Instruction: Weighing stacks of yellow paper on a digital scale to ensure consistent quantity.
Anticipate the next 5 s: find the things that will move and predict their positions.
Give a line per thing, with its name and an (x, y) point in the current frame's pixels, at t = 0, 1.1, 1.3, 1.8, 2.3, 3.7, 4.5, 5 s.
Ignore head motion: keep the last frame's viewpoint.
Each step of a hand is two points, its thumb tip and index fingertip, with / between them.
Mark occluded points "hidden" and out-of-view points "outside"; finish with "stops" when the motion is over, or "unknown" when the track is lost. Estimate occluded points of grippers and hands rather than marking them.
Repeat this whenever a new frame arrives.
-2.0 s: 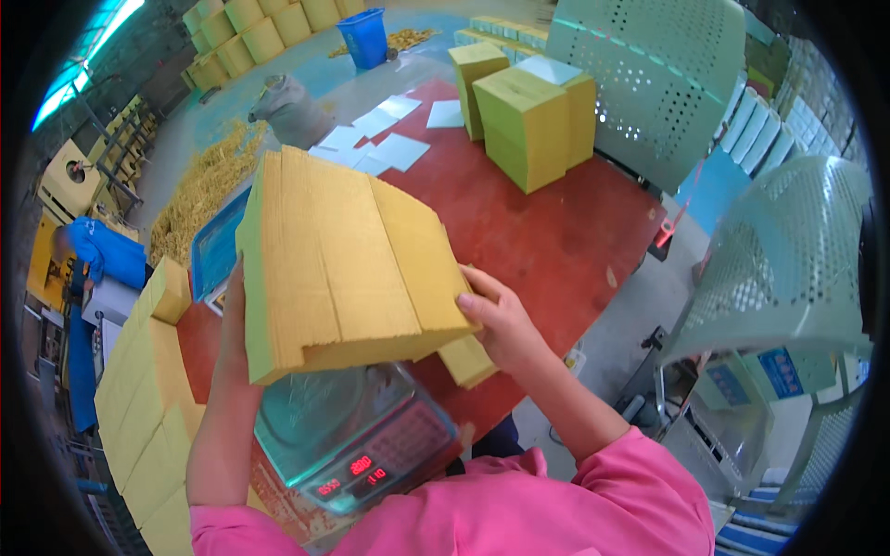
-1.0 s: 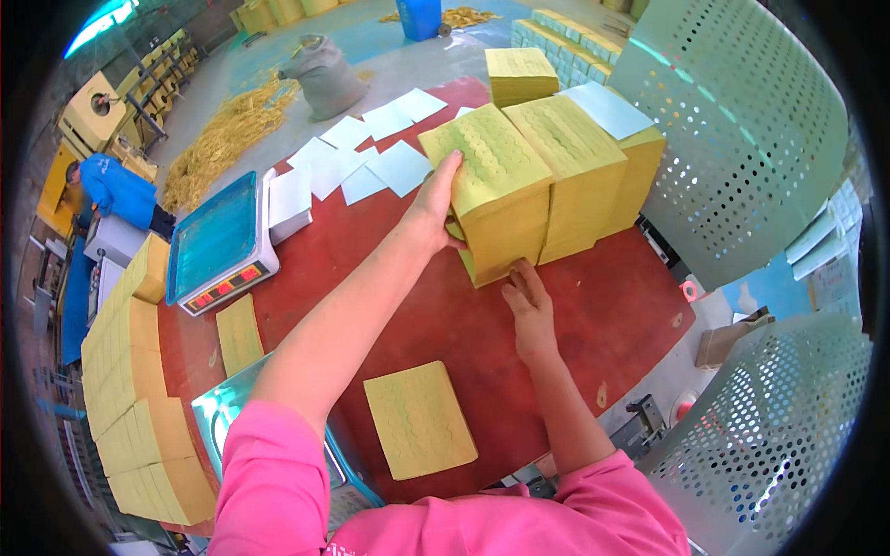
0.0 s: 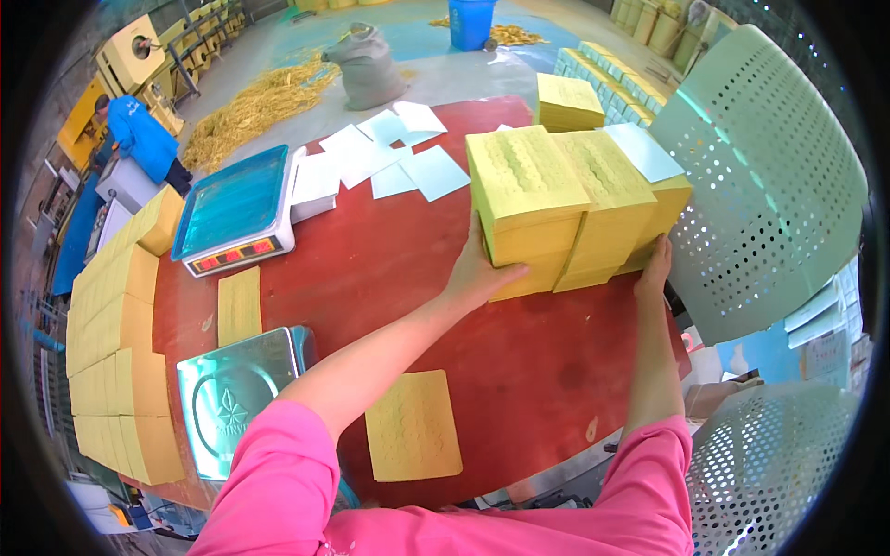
tall yellow paper stack: (528, 211) (471, 169) (456, 168) (471, 169) stops
tall yellow paper stack: (605, 206) (548, 159) (535, 158) (544, 177) stops
yellow paper stack topped with a white slip: (658, 197) (602, 150) (588, 145) (596, 163) stops
thick block of yellow paper: (160, 220) (160, 220) (160, 220) (160, 220) (160, 220) (169, 222) (186, 279) (182, 289)
left hand: (526, 270)/(478, 205) (475, 219)/(441, 175) (460, 214)/(434, 181) (328, 252)/(308, 210) (130, 346)/(135, 340) (169, 192)/(160, 178) (196, 276)/(180, 248) (193, 285)/(176, 257)
right hand: (664, 236)/(659, 231) (614, 185)/(611, 183) (612, 192)/(610, 188) (603, 207)/(598, 200) (197, 501)/(187, 470) (249, 505)/(241, 491) (222, 497)/(214, 485) (223, 496)/(213, 488)

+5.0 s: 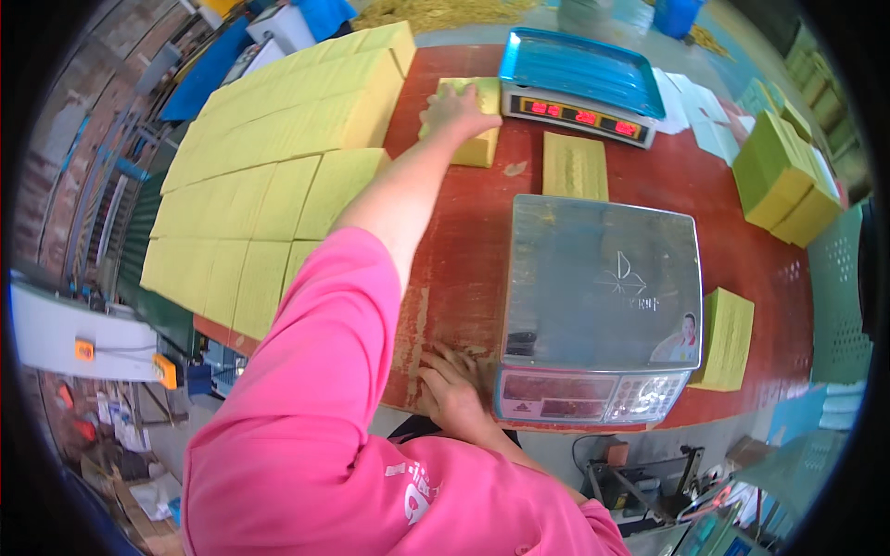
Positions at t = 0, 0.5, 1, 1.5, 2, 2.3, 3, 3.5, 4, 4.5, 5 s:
thick block of yellow paper: (466, 121) (454, 214) (435, 363) (422, 398) (416, 374) (412, 373) (402, 366) (393, 370) (402, 381) (408, 394) (435, 378)
left hand: (497, 123)/(470, 85) (483, 229)/(453, 174) (458, 406)/(439, 348) (400, 435)/(375, 364) (360, 383)/(383, 351) (382, 390)/(402, 361) (382, 381)/(390, 359) (367, 375)/(385, 356) (358, 381)/(399, 368) (361, 391)/(395, 369) (392, 407)/(397, 370)
right hand: (427, 388)/(421, 374) (423, 395)/(417, 384) (489, 423)/(464, 411) (443, 446)/(444, 417) (472, 408)/(482, 372) (446, 401)/(456, 365) (453, 411)/(456, 384) (411, 432)/(418, 404) (353, 457)/(346, 428) (416, 460)/(404, 447) (480, 405)/(486, 373)

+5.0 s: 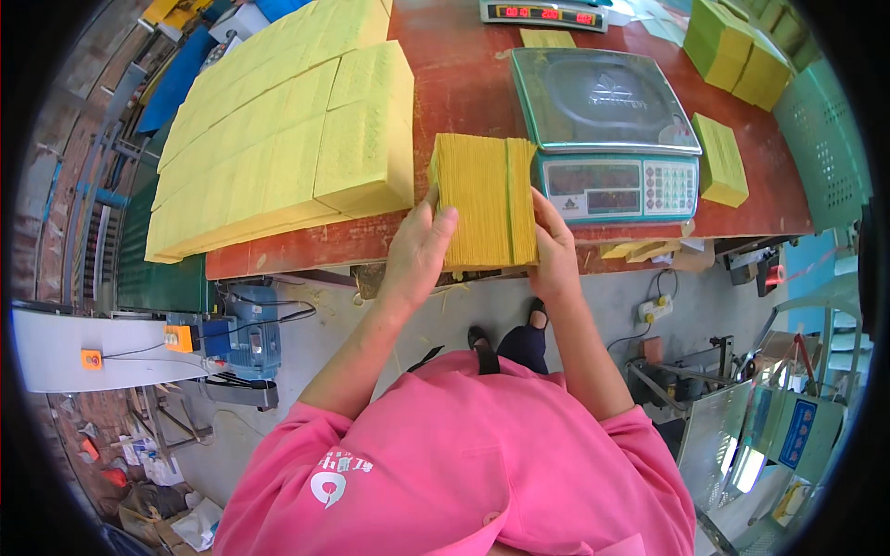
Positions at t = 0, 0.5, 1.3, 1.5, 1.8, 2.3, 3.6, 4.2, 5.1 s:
thick block of yellow paper: (481, 202) (459, 203) (445, 205) (461, 199) (477, 190) (490, 245) (438, 265) (460, 265) (495, 209)
slim bundle of embossed yellow paper: hidden hidden (516, 202) hidden hidden hidden hidden hidden (579, 197)
left hand: (451, 211)/(444, 199) (427, 209)/(438, 197) (421, 212)/(435, 195) (421, 212)/(434, 194) (439, 222)/(461, 174) (448, 255)/(443, 197) (396, 307)/(402, 268) (461, 298)/(458, 265) (448, 244)/(476, 227)
right hand: (530, 217)/(527, 188) (501, 217)/(516, 185) (525, 214)/(525, 183) (515, 220)/(518, 189) (539, 232)/(530, 195) (554, 272)/(533, 243) (511, 283)/(521, 217) (529, 272)/(538, 223) (594, 224)/(595, 165)

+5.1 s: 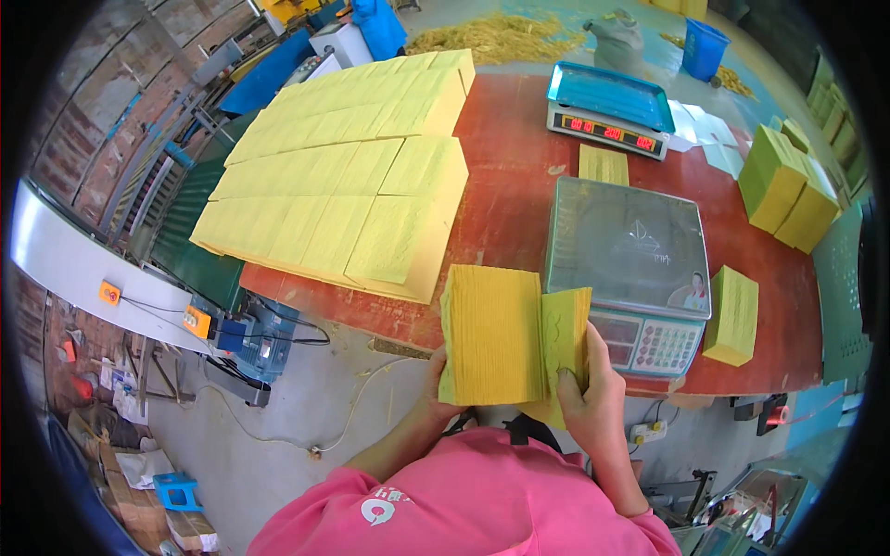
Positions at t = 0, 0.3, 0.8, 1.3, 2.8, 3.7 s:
thick block of yellow paper: (491, 335) (473, 268) (496, 132) (488, 146) (512, 143) (512, 143)
slim bundle of embossed yellow paper: (565, 347) (612, 331) (657, 349) (635, 351) (714, 340) (759, 370)
left hand: (450, 344)/(479, 336) (443, 286)/(455, 264) (487, 114)/(487, 118) (476, 109)/(471, 112) (711, 343)/(706, 314) (723, 382)/(730, 372)
right hand: (570, 374)/(590, 322) (642, 358)/(658, 303) (687, 374)/(696, 338) (667, 375)/(673, 346) (728, 374)/(728, 353) (763, 399)/(775, 383)

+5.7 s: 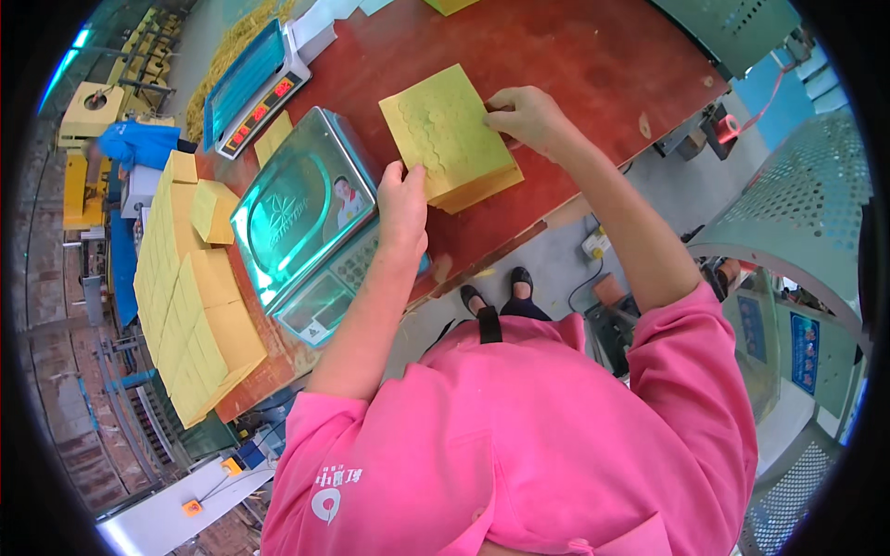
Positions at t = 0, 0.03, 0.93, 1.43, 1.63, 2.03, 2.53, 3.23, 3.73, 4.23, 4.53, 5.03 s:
slim bundle of embossed yellow paper: (445, 133) (446, 133) (497, 173) (461, 165) (454, 165) (458, 160) (445, 134) (446, 181) (491, 153) hidden hidden hidden
short yellow paper stack: (470, 178) (470, 178) (521, 190) (500, 159) (492, 159) (487, 156) (494, 126) (476, 172) (518, 151) (438, 106) (441, 108) (413, 125)
left hand: (419, 166)/(421, 161) (419, 167)/(422, 161) (494, 162)/(481, 119) (446, 159)/(437, 135) (418, 163)/(438, 137) (442, 157)/(455, 129) (411, 172)/(433, 135) (425, 195)/(418, 172) (468, 148)/(477, 126) (415, 87)/(455, 79) (430, 124)/(394, 109) (267, 164)/(266, 175)
right hand: (489, 121)/(487, 119) (490, 122)/(489, 121) (553, 213)/(536, 211) (512, 174)/(517, 155) (511, 160)/(519, 130) (501, 153)/(501, 132) (567, 135)/(544, 129) (553, 196)/(540, 189) (540, 185)/(530, 161) (460, 104)/(447, 73) (465, 128)/(453, 100) (479, 131)/(463, 102)

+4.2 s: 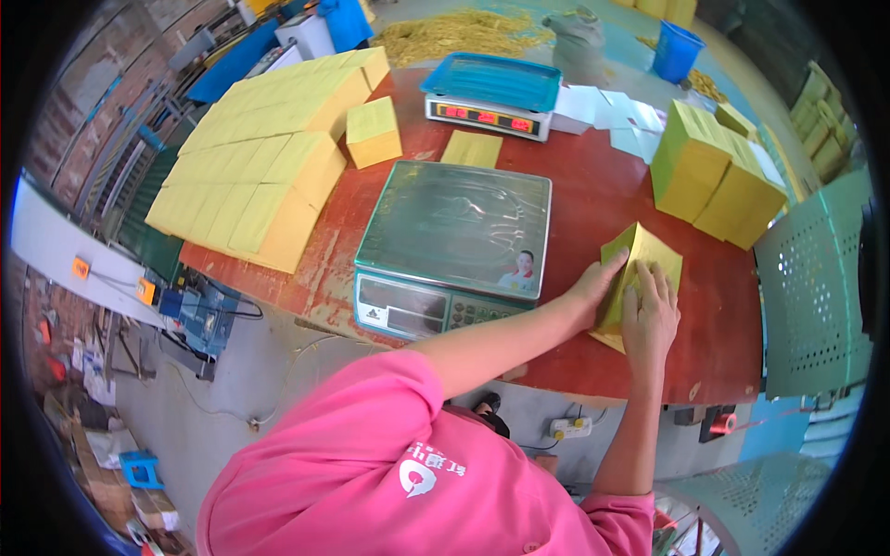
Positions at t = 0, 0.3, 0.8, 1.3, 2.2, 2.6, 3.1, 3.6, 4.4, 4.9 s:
short yellow paper stack: (637, 285) (629, 282) (612, 316) stops
thin sheaf of embossed yellow sheets: (471, 150) (471, 150) (471, 150) (483, 165) (614, 260) (642, 304) (623, 321) (638, 288) (626, 287) (625, 287)
left hand: (624, 249)/(640, 265) (621, 288)/(606, 251) (451, 151)/(441, 156) (469, 146)/(467, 143) (609, 202)/(622, 142) (618, 296)/(613, 254) (611, 307)/(623, 305) (611, 270)/(611, 275) (596, 268)/(586, 273) (593, 269)/(584, 271)
right hand: (638, 290)/(648, 263) (614, 298)/(624, 274) (621, 310)/(630, 283) (621, 315)/(629, 288) (664, 318)/(663, 283) (650, 329)/(655, 310) (672, 339)/(673, 325) (670, 305)/(678, 289) (653, 301)/(661, 289) (659, 304)/(660, 295)

